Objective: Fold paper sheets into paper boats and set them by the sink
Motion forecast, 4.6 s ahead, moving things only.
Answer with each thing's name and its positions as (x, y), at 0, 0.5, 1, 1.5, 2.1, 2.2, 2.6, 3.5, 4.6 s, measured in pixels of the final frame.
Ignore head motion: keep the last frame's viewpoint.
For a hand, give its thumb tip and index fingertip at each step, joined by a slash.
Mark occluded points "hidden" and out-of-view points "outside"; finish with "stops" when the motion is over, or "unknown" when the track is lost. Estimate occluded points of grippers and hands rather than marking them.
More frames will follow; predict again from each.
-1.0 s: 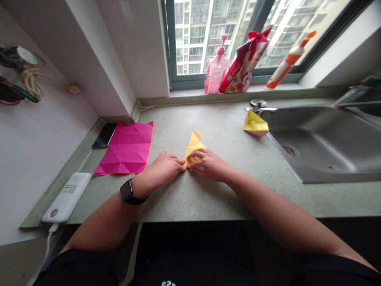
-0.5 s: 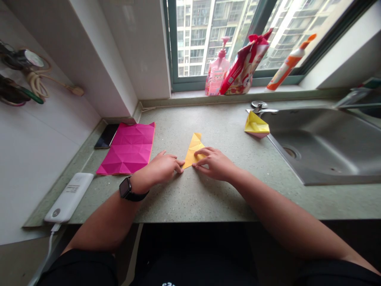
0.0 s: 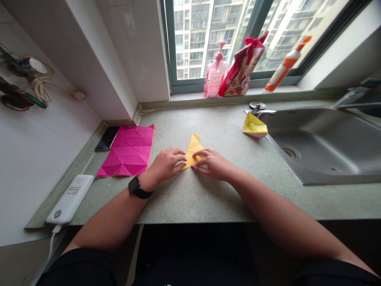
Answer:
orange-yellow folded paper: (193, 152) (195, 153) (189, 156) (184, 160) (187, 160) (187, 160) (189, 158) (183, 154) (183, 155)
left hand: (184, 163)/(186, 162) (182, 166)/(183, 166) (175, 158)/(173, 158) (170, 156)/(174, 156) (175, 158)/(174, 155) (175, 158)/(177, 155) (187, 168)/(194, 161) (188, 171)/(202, 167) (191, 173)/(198, 171)
right hand: (194, 168)/(192, 170) (204, 156)/(200, 154) (198, 165)/(196, 163) (192, 175)/(185, 172) (206, 168)/(201, 164) (204, 165)/(201, 164) (204, 163)/(201, 165) (201, 158)/(200, 161) (204, 162)/(202, 146)

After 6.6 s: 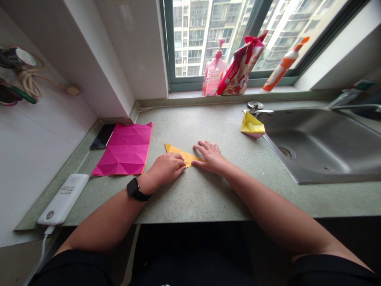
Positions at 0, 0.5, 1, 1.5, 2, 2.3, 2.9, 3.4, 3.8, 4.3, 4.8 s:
orange-yellow folded paper: (184, 156) (185, 158) (191, 159) (192, 161) (192, 162) (192, 162) (193, 156) (191, 156) (196, 162) (193, 159) (192, 156)
left hand: (185, 168)/(185, 169) (183, 168)/(185, 169) (186, 170)/(193, 172) (183, 171)/(180, 163) (184, 169)/(181, 163) (183, 169)/(182, 161) (183, 164)/(185, 145) (180, 159)/(183, 154) (181, 162)/(186, 147) (184, 159)/(184, 147) (177, 156)/(182, 151)
right hand: (191, 163)/(192, 148) (202, 161)/(203, 143) (204, 147)/(200, 144) (200, 150)/(197, 146) (198, 151)/(196, 146) (195, 157)/(194, 145) (198, 151)/(197, 136) (197, 161)/(190, 140) (200, 154)/(194, 144) (201, 151)/(199, 147) (203, 152)/(200, 151)

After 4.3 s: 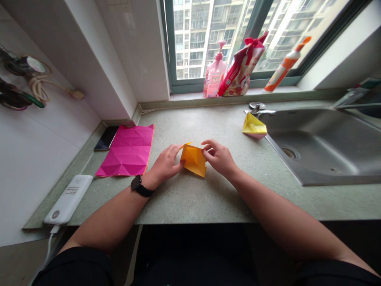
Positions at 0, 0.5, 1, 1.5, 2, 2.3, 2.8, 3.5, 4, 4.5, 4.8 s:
left hand: (185, 160)/(185, 148) (178, 157)/(183, 152) (175, 159)/(187, 154) (184, 161)/(188, 162) (191, 167)/(192, 154) (191, 165)/(192, 151) (191, 165)/(193, 151) (192, 165)/(193, 151) (194, 168)/(194, 151) (192, 167)/(191, 148) (187, 164)/(184, 148)
right hand: (202, 152)/(200, 148) (204, 153)/(201, 152) (206, 158)/(196, 155) (201, 158)/(195, 159) (192, 169)/(189, 154) (191, 169)/(188, 150) (189, 168)/(189, 148) (190, 167)/(190, 147) (194, 165)/(192, 146) stops

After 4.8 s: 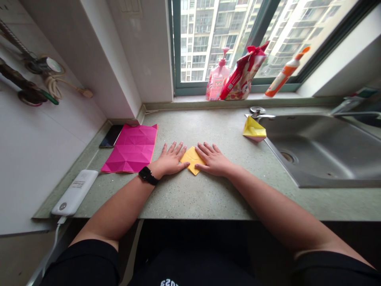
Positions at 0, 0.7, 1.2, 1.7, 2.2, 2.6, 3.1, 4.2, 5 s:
orange-yellow folded paper: (192, 160) (194, 160) (193, 158) (191, 156) (194, 166) stops
left hand: (189, 164)/(186, 148) (191, 169)/(192, 170) (188, 164)/(189, 166) (185, 161)/(187, 162) (186, 162)/(188, 164) (186, 160)/(186, 161) (187, 159)/(185, 160) (188, 166)/(192, 163) (187, 168)/(192, 170)
right hand: (194, 166)/(193, 149) (196, 164)/(193, 151) (198, 164)/(194, 165) (198, 160)/(192, 161) (200, 162)/(197, 165) (199, 158)/(198, 160) (197, 159)/(193, 154) (196, 165)/(194, 150) (196, 164)/(191, 166)

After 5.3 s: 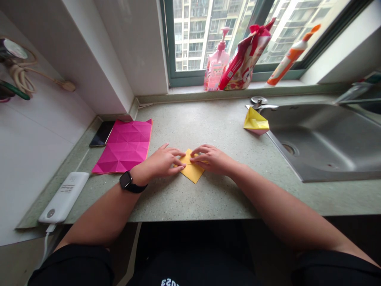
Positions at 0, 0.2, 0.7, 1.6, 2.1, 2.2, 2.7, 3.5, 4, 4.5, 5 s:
orange-yellow folded paper: (192, 166) (191, 166) (191, 166) (193, 164) (192, 160) (191, 159) (190, 156) (192, 145) (201, 152) (192, 152) (190, 152)
left hand: (183, 170)/(185, 171) (174, 171)/(175, 171) (184, 159)/(187, 156) (179, 166)/(182, 156) (184, 161)/(184, 150) (185, 161)/(184, 143) (188, 157)/(185, 156) (178, 148)/(177, 150) (185, 153)/(181, 154) (177, 151)/(179, 154) (176, 155)/(181, 156)
right hand: (194, 163)/(189, 165) (193, 163)/(189, 165) (191, 161)/(190, 163) (200, 159)/(197, 155) (198, 157)/(199, 158) (198, 158)/(199, 159) (197, 158)/(198, 148) (199, 153)/(211, 126) (197, 154)/(193, 152) (201, 150)/(194, 149) (200, 150)/(193, 151)

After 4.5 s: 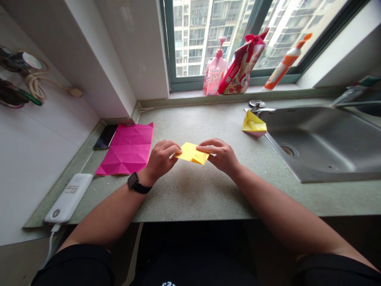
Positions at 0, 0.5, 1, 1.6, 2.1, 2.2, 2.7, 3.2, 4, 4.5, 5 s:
orange-yellow folded paper: (192, 153) (190, 154) (190, 156) (190, 160) stops
left hand: (178, 153)/(180, 156) (177, 157)/(182, 157) (180, 163)/(186, 157) (186, 163)/(185, 165) (185, 159)/(185, 161) (185, 158)/(184, 160) (185, 158)/(183, 155) (189, 167)/(191, 163) (187, 166)/(190, 162) (187, 165)/(190, 162) (191, 165)/(190, 159)
right hand: (201, 152)/(194, 151) (200, 152)/(193, 153) (198, 161)/(190, 157) (196, 163)/(196, 166) (195, 158)/(198, 163) (194, 157)/(198, 163) (194, 156)/(196, 158) (193, 155)/(192, 154) (195, 163)/(194, 145) (205, 156)/(199, 147) (194, 162)/(188, 157)

